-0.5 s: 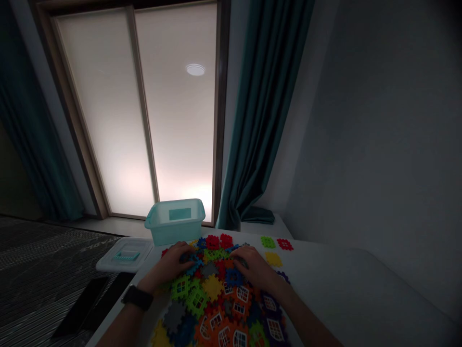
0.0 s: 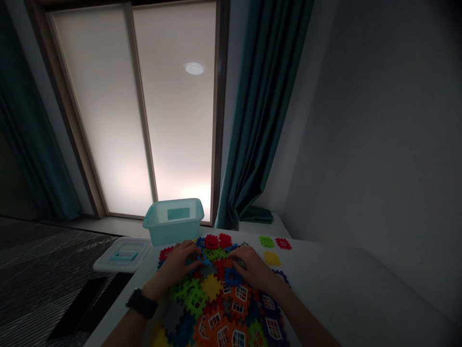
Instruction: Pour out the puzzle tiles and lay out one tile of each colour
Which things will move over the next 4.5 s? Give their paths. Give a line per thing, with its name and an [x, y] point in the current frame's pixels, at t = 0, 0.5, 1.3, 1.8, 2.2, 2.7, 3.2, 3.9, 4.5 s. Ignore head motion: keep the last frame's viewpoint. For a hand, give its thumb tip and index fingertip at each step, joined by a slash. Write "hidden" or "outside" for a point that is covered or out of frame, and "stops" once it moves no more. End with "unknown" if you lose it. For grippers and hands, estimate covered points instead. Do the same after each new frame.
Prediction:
grey puzzle tile: [207, 271] [207, 271] [208, 267] [214, 267] [217, 258] [216, 256] [218, 260] [217, 258] [217, 264]
left hand: [198, 263]/[199, 260] [198, 274]/[203, 274] [197, 270]/[201, 273] [203, 270]/[208, 272] [210, 270]/[212, 250] [207, 267]/[210, 251] [208, 270]/[211, 253] [207, 265]/[211, 254] [206, 261]/[214, 256]
right hand: [233, 262]/[227, 260] [233, 263]/[227, 261] [233, 263]/[227, 261] [224, 269]/[219, 273] [223, 259]/[222, 258] [223, 264]/[220, 245] [228, 271]/[218, 250] [226, 271]/[218, 251] [228, 273]/[218, 259]

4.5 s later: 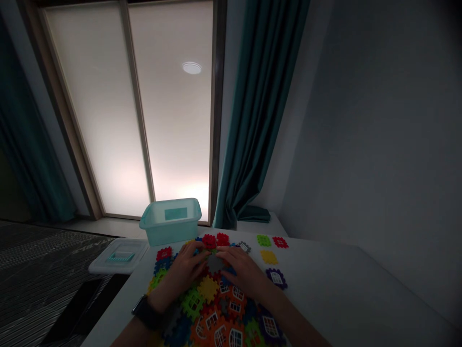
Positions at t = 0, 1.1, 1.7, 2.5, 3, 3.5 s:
left hand: [203, 261]/[211, 256] [206, 272]/[210, 255] [209, 260]/[210, 259] [210, 266]/[213, 256] [211, 269]/[209, 260] [218, 271]/[216, 261]
right hand: [225, 273]/[215, 259] [225, 276]/[217, 259] [223, 257]/[220, 259] [222, 267]/[217, 270] [223, 272]/[219, 263] [229, 273]/[223, 260]

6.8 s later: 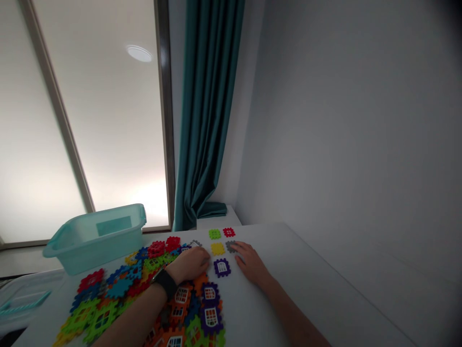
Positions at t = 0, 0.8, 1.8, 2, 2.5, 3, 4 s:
red puzzle tile: [157, 249] [157, 249] [159, 249] [159, 249] [161, 260] [163, 270] [165, 265]
left hand: [208, 263]/[211, 262] [157, 271]/[160, 249] [160, 255]/[161, 254] [154, 258]/[161, 250] [154, 271]/[157, 243] [154, 285]/[164, 256] [153, 276]/[157, 264]
right hand: [237, 257]/[230, 247] [183, 264]/[182, 246] [174, 269]/[172, 256] [173, 269]/[172, 256] [173, 272]/[171, 247] [170, 284]/[162, 257] [168, 283]/[167, 259]

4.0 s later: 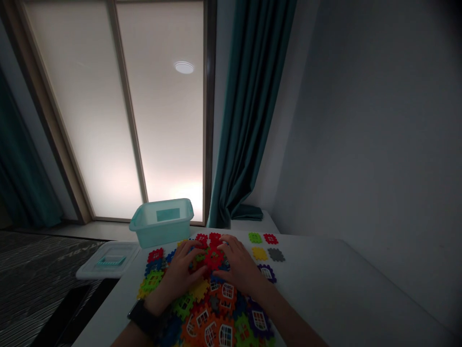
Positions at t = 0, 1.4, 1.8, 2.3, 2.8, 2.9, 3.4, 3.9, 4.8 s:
left hand: [204, 264]/[207, 255] [199, 259]/[200, 254] [199, 262]/[203, 256] [200, 261]/[203, 257] [200, 264]/[206, 248] [204, 269]/[206, 248] [203, 266]/[205, 252] [202, 256]/[202, 265] [206, 267]/[207, 255]
right hand: [216, 274]/[216, 252] [212, 268]/[215, 258] [219, 277]/[211, 250] [218, 278]/[209, 253] [219, 271]/[211, 253] [219, 270]/[212, 252] [218, 265]/[210, 261] [217, 252]/[215, 256] [219, 264]/[210, 262]

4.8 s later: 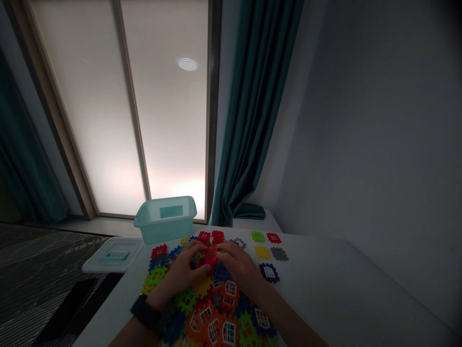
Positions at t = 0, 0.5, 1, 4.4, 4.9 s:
red puzzle tile: [212, 256] [210, 260] [214, 257] [273, 237] [273, 237]
left hand: [209, 265]/[210, 253] [204, 270]/[206, 250] [206, 267]/[207, 250] [252, 248]/[250, 245] [251, 241]/[250, 240]
right hand: [222, 262]/[213, 260] [219, 271]/[213, 260] [221, 267]/[215, 257] [278, 244]/[274, 236] [277, 236]/[271, 231]

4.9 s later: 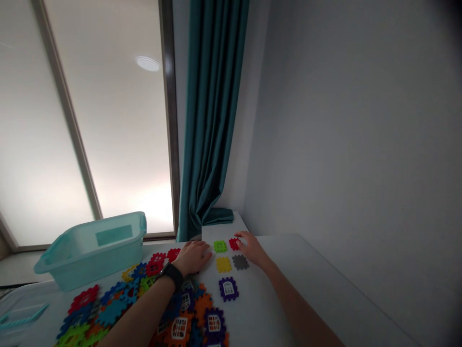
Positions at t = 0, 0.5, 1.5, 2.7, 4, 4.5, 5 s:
green window puzzle tile: hidden hidden [150, 280] [147, 288] [170, 303] [167, 313] [166, 306]
right hand: [238, 242]/[233, 237] [207, 257]/[202, 254] [144, 285]/[156, 271] [143, 286]/[143, 285] [184, 317]/[173, 292] [180, 309]/[169, 306] [173, 304]/[172, 291]

